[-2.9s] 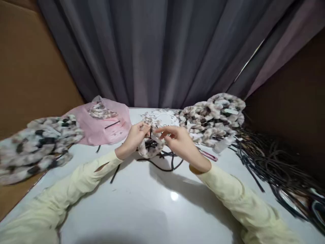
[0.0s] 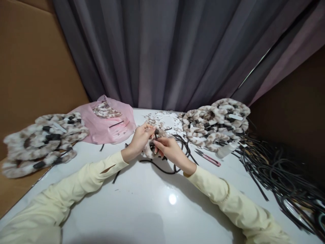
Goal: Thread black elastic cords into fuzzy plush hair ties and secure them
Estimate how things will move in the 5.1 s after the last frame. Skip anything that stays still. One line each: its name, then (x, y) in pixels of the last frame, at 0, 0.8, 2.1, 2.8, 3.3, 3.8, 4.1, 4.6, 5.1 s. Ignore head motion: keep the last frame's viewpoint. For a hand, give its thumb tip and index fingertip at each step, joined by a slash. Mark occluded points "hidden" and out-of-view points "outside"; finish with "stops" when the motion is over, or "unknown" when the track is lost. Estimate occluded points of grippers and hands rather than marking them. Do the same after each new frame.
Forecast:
fuzzy white and brown plush hair tie: (151, 146) (158, 143) (155, 151) (156, 150) (153, 144) (150, 141) (150, 142) (157, 139) (159, 144)
black elastic cord: (155, 136) (160, 137) (163, 136) (165, 140) (158, 132) (158, 133) (159, 132) (161, 136) (161, 137)
left hand: (157, 127)/(154, 132) (158, 133)/(158, 137) (163, 132)/(159, 137) (162, 138)/(161, 142) (157, 126)/(153, 130) (158, 127)/(155, 129) (162, 126)/(155, 131) (159, 130)/(157, 130) (154, 134)/(159, 134)
right hand: (155, 141)/(156, 151) (170, 141)/(164, 142) (161, 139)/(165, 140) (162, 144)/(167, 146) (163, 138)/(157, 135) (155, 143)/(153, 130) (156, 138)/(154, 135) (158, 136)/(159, 145) (160, 142)/(159, 149)

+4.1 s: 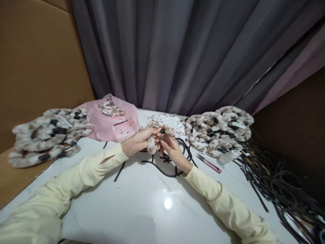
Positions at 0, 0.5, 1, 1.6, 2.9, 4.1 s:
fuzzy white and brown plush hair tie: (154, 143) (160, 141) (162, 146) (161, 147) (157, 148) (162, 147)
black elastic cord: (162, 134) (164, 138) (164, 140) (167, 137) (164, 135) (164, 143)
left hand: (167, 128)/(159, 133) (164, 132)/(161, 132) (158, 135)/(163, 137) (164, 135)/(164, 139) (166, 130)/(160, 133) (163, 139)/(164, 142)
right hand: (160, 140)/(158, 137) (162, 138)/(162, 147) (163, 143)/(161, 151) (173, 139)/(168, 142) (171, 143)/(166, 140) (168, 151)/(164, 147)

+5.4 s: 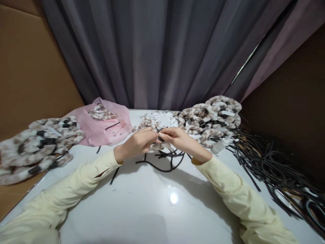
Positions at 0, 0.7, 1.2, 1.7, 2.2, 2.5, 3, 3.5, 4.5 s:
fuzzy white and brown plush hair tie: (156, 143) (158, 146) (163, 162) (160, 163) (154, 171) (155, 170) (160, 166) (160, 166) (155, 169)
black elastic cord: (160, 138) (159, 142) (167, 158) (167, 159) (168, 160) (166, 160) (164, 162) (164, 163) (164, 165)
left hand: (156, 139)/(159, 141) (159, 149)/(158, 147) (166, 159)/(165, 170) (170, 163)/(161, 175) (166, 159)/(161, 170) (165, 162)/(165, 167) (162, 165)/(163, 164) (160, 164)/(163, 165) (161, 158)/(162, 156)
right hand: (158, 134)/(159, 142) (161, 143)/(161, 147) (168, 162)/(166, 156) (175, 162)/(166, 161) (169, 162)/(165, 155) (168, 164)/(166, 157) (167, 165)/(167, 160) (166, 166)/(167, 161) (164, 167)/(161, 165)

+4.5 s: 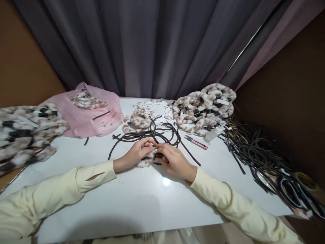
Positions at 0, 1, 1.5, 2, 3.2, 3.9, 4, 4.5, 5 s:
fuzzy white and brown plush hair tie: (149, 159) (152, 158) (151, 160) (153, 162) (153, 166) (154, 173) (156, 174) stops
black elastic cord: (158, 155) (159, 150) (158, 153) (159, 154) (163, 171) (168, 139) (164, 143) hidden hidden
black elastic cord: hidden hidden hidden hidden (118, 139) (118, 139) (118, 139) (116, 136) (116, 89)
left hand: (155, 148)/(156, 146) (158, 149)/(152, 155) (158, 149)/(152, 156) (156, 144)/(152, 152) (158, 149)/(152, 155) (158, 158)/(152, 162) (158, 161)/(151, 162) (159, 161)/(152, 160) (159, 162)/(154, 156)
right hand: (159, 157)/(155, 154) (160, 152)/(158, 151) (160, 154)/(158, 153) (161, 150)/(158, 147) (158, 158)/(160, 156) (172, 127)/(171, 125) (164, 132)/(162, 132) (128, 133)/(125, 133) (132, 95)/(127, 88)

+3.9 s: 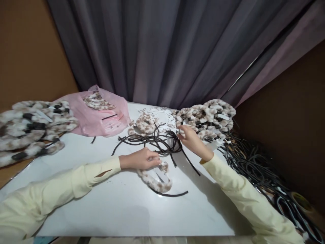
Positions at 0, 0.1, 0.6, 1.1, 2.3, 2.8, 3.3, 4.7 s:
fuzzy white and brown plush hair tie: (155, 178) (157, 179) (159, 180) (158, 178) (164, 150) (162, 144) (161, 147) (159, 151)
black elastic cord: (125, 140) (125, 140) (124, 137) (138, 98) (214, 124) (209, 149) (204, 159) (236, 113)
left hand: (161, 163)/(154, 166) (161, 166)/(153, 167) (161, 167)/(154, 165) (161, 167)/(156, 161) (175, 135)/(168, 142) (173, 136)/(171, 145) (172, 136)/(170, 146) (170, 137)/(166, 145)
right hand: (176, 135)/(175, 133) (167, 138)/(166, 138) (133, 136)/(130, 136) (146, 103)/(142, 96) (202, 116)/(206, 125) (192, 127)/(184, 126) (184, 135)/(174, 125) (232, 108)/(221, 109)

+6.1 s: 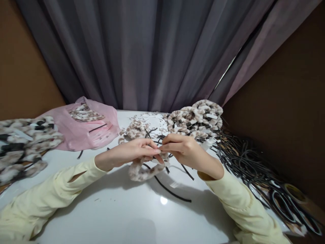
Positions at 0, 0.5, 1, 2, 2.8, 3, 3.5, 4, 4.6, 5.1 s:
fuzzy white and brown plush hair tie: (148, 166) (150, 161) (160, 150) (148, 158) (152, 153) (156, 155) (162, 152) (168, 157) (165, 159) (161, 150)
black elastic cord: (161, 147) (160, 146) (161, 142) (151, 147) (150, 151) (154, 153) (161, 149) (163, 151) (161, 153) (158, 146)
left hand: (162, 151)/(158, 153) (162, 151)/(160, 152) (150, 155)/(161, 147) (150, 143)/(148, 140) (147, 144)/(151, 141) (149, 150)/(155, 149) (150, 153)/(160, 144) (159, 162)/(167, 166) (156, 165)/(164, 166) (157, 154)/(162, 146)
right hand: (167, 146)/(159, 153) (168, 145)/(160, 152) (173, 140)/(163, 144) (162, 156)/(152, 147) (157, 155)/(158, 162) (168, 155)/(161, 156) (163, 142)/(161, 147) (161, 145)/(161, 144) (163, 161)/(163, 162) (165, 146)/(162, 151)

